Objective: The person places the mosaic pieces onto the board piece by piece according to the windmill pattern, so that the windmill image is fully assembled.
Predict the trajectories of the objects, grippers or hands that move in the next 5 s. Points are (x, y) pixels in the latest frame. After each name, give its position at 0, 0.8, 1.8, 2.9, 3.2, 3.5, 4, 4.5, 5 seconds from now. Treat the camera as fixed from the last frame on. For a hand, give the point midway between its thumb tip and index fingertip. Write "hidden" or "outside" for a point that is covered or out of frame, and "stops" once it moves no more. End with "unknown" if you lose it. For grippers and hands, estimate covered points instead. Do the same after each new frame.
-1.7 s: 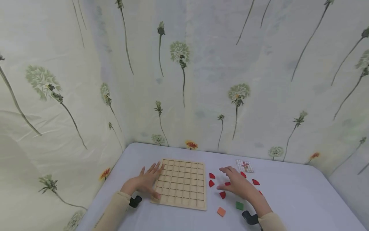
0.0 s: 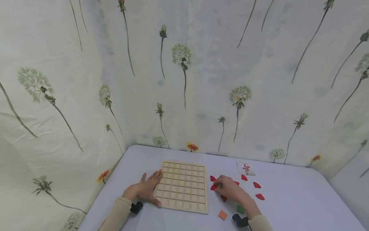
red quarter-circle mosaic piece: (214, 187) (208, 178) (187, 169) (184, 171) stops
right hand: (219, 185) (214, 177) (194, 167) (190, 169) (190, 169) (190, 169) (191, 168) (206, 171) (219, 175)

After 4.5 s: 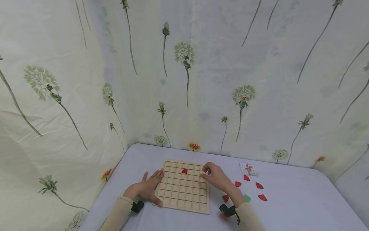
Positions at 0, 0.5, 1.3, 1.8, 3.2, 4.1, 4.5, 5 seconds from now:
red quarter-circle mosaic piece: (215, 178) (215, 178) (215, 178) (216, 179) (217, 179) (201, 172) (189, 173) (185, 174)
right hand: (208, 171) (221, 175) (220, 177) (222, 177) (224, 178) (207, 172) (196, 172) (192, 174)

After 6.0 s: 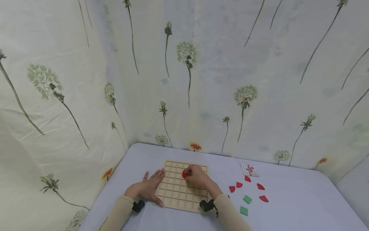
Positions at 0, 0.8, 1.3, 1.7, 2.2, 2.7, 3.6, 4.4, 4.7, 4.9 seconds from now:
red quarter-circle mosaic piece: (228, 196) (228, 196) (228, 196) (228, 196) (226, 197) (228, 196) (224, 190) (223, 193) stops
right hand: (192, 174) (193, 172) (208, 177) (224, 185) (231, 193) (230, 195) (228, 188) stops

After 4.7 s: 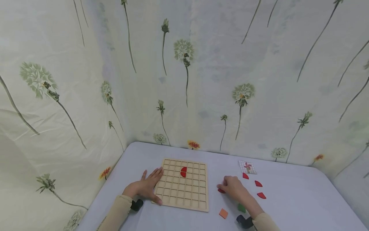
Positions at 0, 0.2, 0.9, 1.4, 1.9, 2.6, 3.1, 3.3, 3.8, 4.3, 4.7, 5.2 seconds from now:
red quarter-circle mosaic piece: (221, 191) (220, 191) (221, 191) (221, 191) (222, 189) (222, 190) (217, 185) (212, 181) (195, 175) (191, 175) stops
right hand: (226, 185) (225, 185) (226, 188) (227, 187) (227, 185) (227, 188) (222, 183) (217, 179) (202, 173) (198, 173) stops

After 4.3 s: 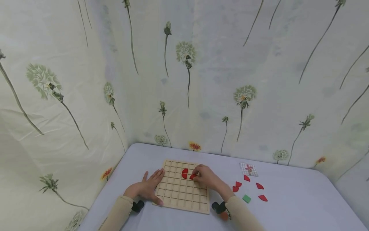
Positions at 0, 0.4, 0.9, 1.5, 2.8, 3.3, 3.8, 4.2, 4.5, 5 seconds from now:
red quarter-circle mosaic piece: (235, 189) (235, 189) (235, 189) (235, 189) (234, 188) (234, 187) (231, 185) (230, 184) (229, 183) (215, 178)
right hand: (199, 174) (198, 175) (197, 175) (199, 173) (240, 185) (239, 184) (235, 183) (234, 183) (232, 182) (218, 176)

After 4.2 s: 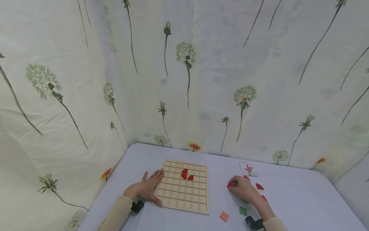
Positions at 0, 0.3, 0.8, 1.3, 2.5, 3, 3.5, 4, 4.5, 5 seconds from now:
red quarter-circle mosaic piece: (230, 185) (229, 183) (214, 178) (200, 175) (196, 178) stops
right hand: (234, 183) (232, 183) (218, 177) (205, 174) (202, 176) (202, 176) (218, 175) (240, 178) stops

